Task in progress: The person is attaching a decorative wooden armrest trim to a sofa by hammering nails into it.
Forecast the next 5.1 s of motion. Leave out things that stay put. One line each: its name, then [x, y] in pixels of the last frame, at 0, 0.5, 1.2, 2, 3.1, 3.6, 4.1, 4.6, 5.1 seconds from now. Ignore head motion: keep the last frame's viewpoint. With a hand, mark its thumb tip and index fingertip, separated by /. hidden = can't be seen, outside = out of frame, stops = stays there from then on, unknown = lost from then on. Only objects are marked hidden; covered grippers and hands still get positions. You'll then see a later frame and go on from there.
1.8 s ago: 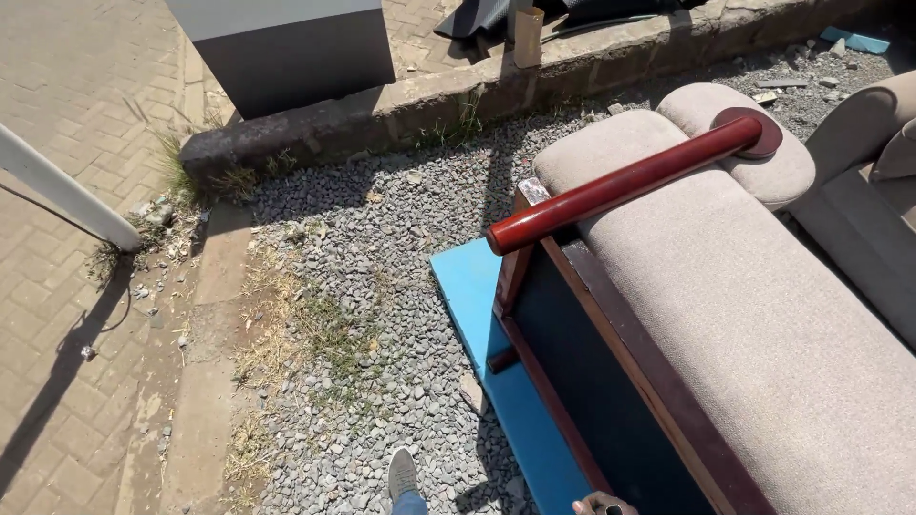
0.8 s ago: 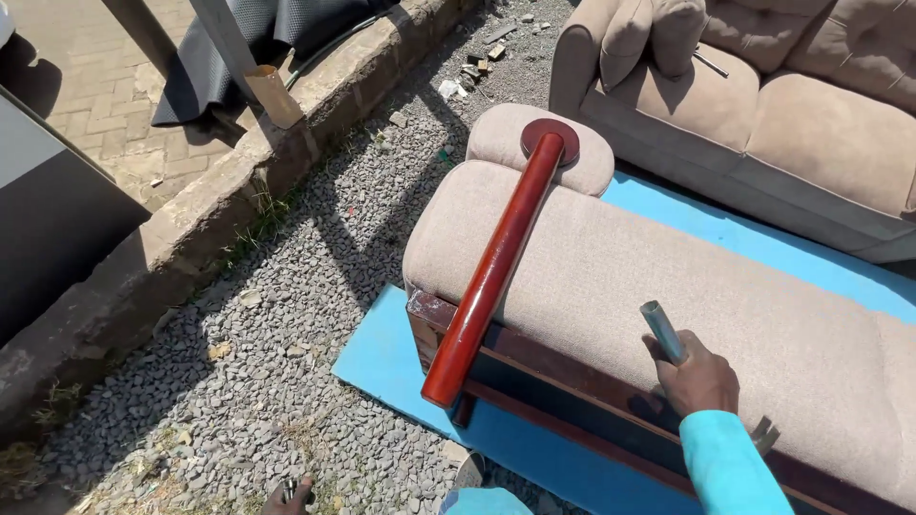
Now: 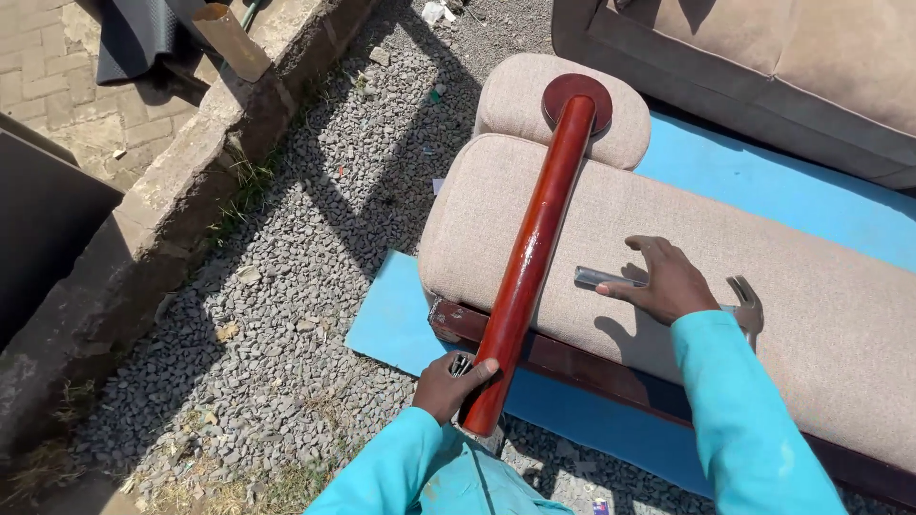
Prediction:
glossy red wooden armrest trim: [534, 253] [527, 257] [526, 257] [519, 255] [513, 255] [515, 254] [516, 257] [520, 247] [518, 246]
left hand: [502, 361]/[482, 366] [501, 368]/[470, 352] [507, 370]/[483, 347] [503, 372]/[476, 364] [501, 364]/[476, 348] [498, 357]/[469, 347] [498, 360]/[466, 344] [489, 383]/[477, 371] [490, 373]/[482, 373]
right hand: [597, 290]/[630, 245] [504, 222]/[569, 198] [511, 219]/[567, 195] [503, 223]/[557, 195] [500, 215]/[557, 192] [506, 214]/[563, 193] [506, 213]/[567, 190] [470, 323]/[535, 276] [477, 313]/[533, 276]

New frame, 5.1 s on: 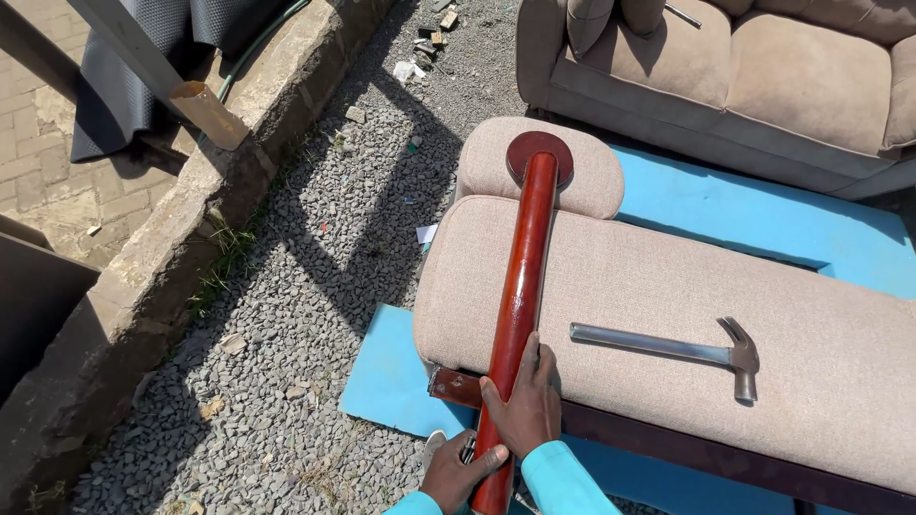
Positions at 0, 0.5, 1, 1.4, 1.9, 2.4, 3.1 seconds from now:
glossy red wooden armrest trim: [520, 308] [521, 302] [523, 300] [524, 295] [530, 291] stops
left hand: [505, 443]/[495, 439] [506, 434]/[501, 431] [508, 437]/[497, 429] [508, 446]/[494, 438] [503, 461]/[487, 451] [500, 448]/[478, 445] [501, 441]/[487, 428]
right hand: [484, 377]/[536, 334] [489, 367]/[533, 322] [487, 368]/[537, 321] [492, 401]/[540, 382] [485, 420]/[528, 400] [482, 416]/[531, 399] [494, 371]/[538, 356]

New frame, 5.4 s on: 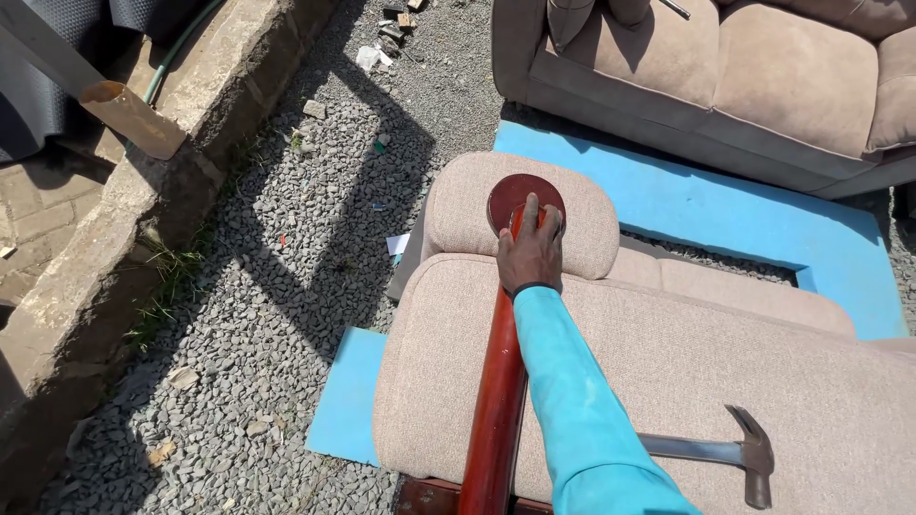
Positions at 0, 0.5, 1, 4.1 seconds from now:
glossy red wooden armrest trim: [502, 365] [508, 372] [514, 385] outside
right hand: [507, 231]/[534, 196] [512, 230]/[538, 194] [512, 231]/[539, 195] outside

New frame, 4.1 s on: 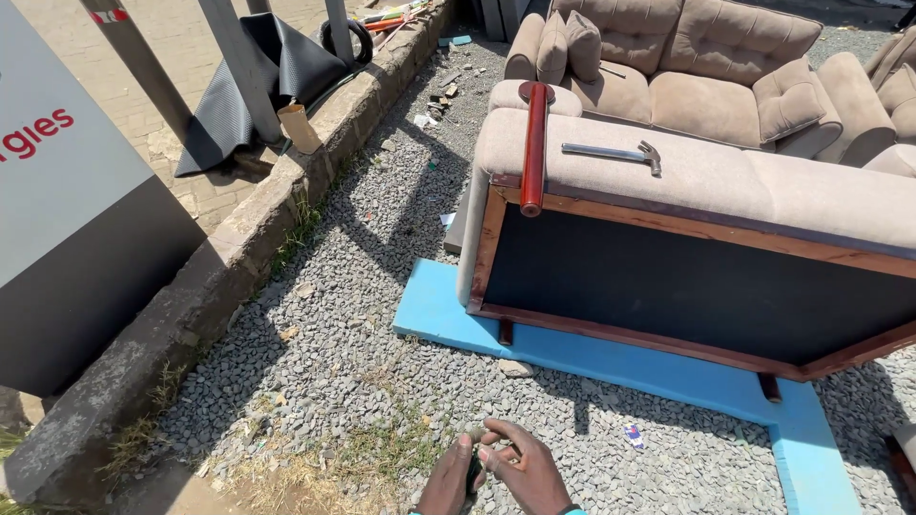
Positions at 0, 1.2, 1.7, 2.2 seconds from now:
bunch of metal nails: [475, 461] [500, 514] outside outside
left hand: [456, 437]/[485, 438] [493, 494]/[494, 490] [495, 460]/[512, 476] [501, 466]/[516, 498]
right hand: [485, 449]/[486, 426] [510, 506]/[514, 476] unknown

